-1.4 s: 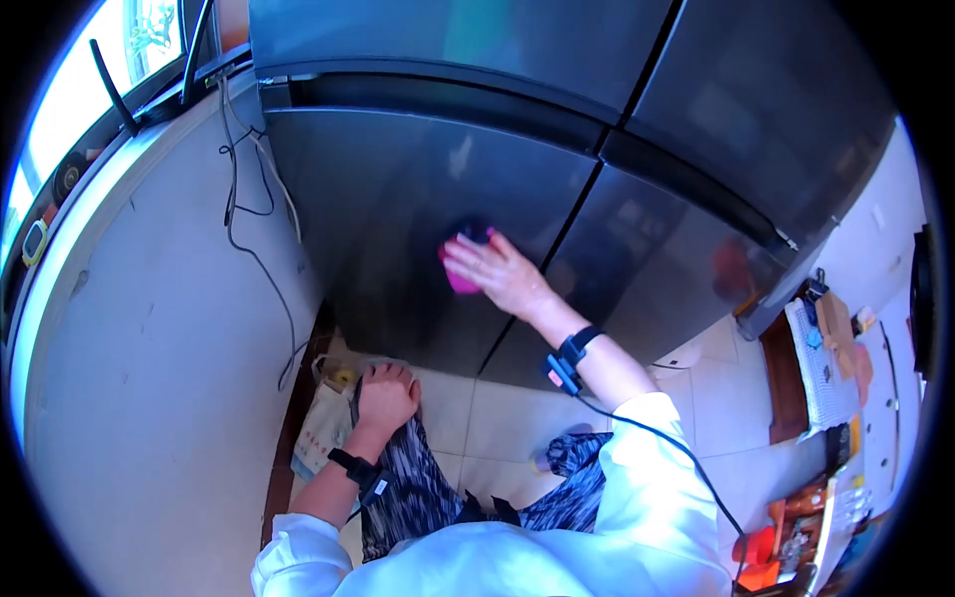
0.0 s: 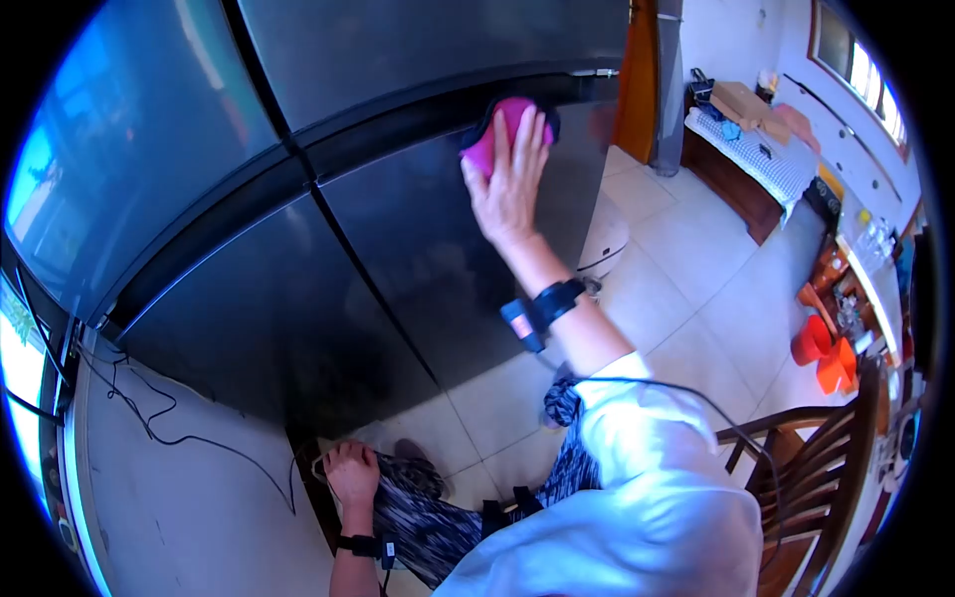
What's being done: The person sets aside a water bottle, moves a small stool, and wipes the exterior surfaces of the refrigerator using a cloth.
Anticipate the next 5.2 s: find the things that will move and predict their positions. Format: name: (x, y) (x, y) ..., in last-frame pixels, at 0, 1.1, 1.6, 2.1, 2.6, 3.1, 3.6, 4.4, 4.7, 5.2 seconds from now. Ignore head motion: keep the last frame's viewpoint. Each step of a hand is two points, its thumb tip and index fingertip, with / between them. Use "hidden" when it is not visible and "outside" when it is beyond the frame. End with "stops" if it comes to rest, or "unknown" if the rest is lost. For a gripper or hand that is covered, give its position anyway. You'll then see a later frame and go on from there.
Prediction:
pink and black cloth: (510, 134) (540, 253) (485, 177) (530, 294) (571, 193) (557, 318) (523, 328) (519, 221) (514, 284) (516, 257)
right hand: (462, 160)/(500, 111) (519, 250)/(552, 243) (433, 197)/(477, 152) (534, 281)/(542, 287) (543, 189)/(582, 173) (562, 312)/(557, 317) (533, 318)/(528, 315) (480, 227)/(513, 203) (496, 278)/(524, 273) (478, 263)/(513, 240)

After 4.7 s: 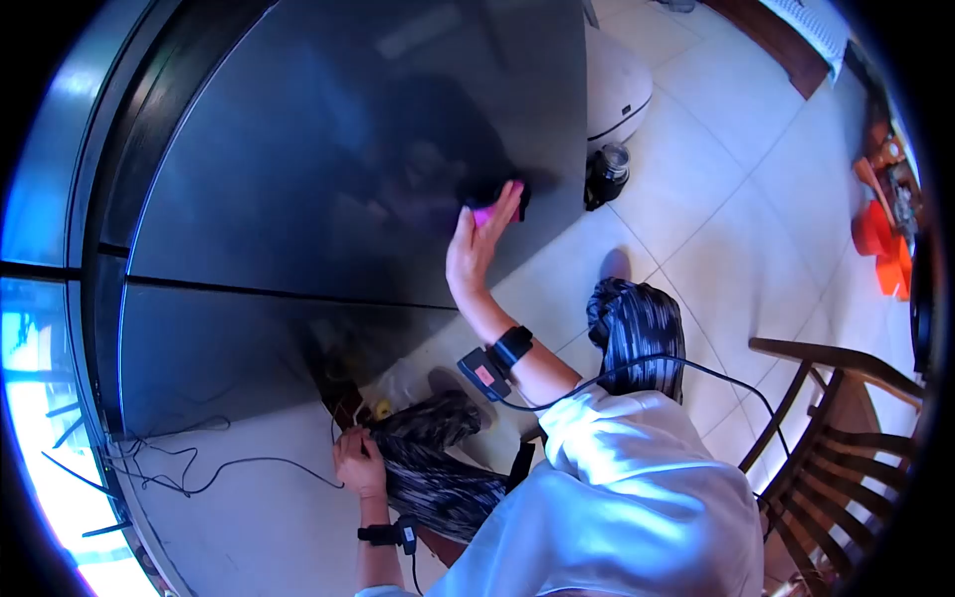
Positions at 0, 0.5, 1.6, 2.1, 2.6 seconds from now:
pink and black cloth: (495, 203) (480, 172) (462, 262) (490, 247) (480, 256)
right hand: (463, 204)/(509, 179) (419, 202)/(468, 147) (468, 247)/(475, 246) (498, 235)/(494, 229) (493, 241)/(490, 243)

